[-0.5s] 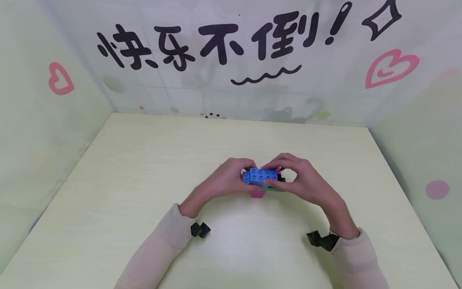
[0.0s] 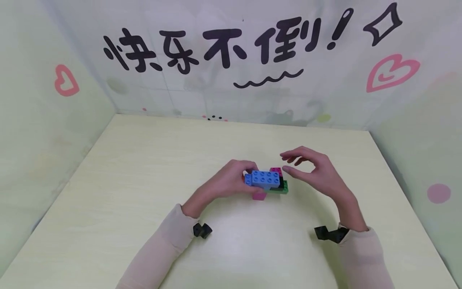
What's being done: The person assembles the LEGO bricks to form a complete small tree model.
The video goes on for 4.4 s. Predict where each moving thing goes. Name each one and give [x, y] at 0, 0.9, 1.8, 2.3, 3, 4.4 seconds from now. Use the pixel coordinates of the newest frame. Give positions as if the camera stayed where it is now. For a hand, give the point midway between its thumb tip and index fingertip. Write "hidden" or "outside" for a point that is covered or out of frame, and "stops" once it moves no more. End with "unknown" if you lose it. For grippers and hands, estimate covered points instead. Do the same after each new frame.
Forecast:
small magenta square LEGO brick: [276, 171] [275, 171] [279, 160] [269, 173] stops
right hand: [285, 166] [282, 174] [286, 164] [276, 177] stops

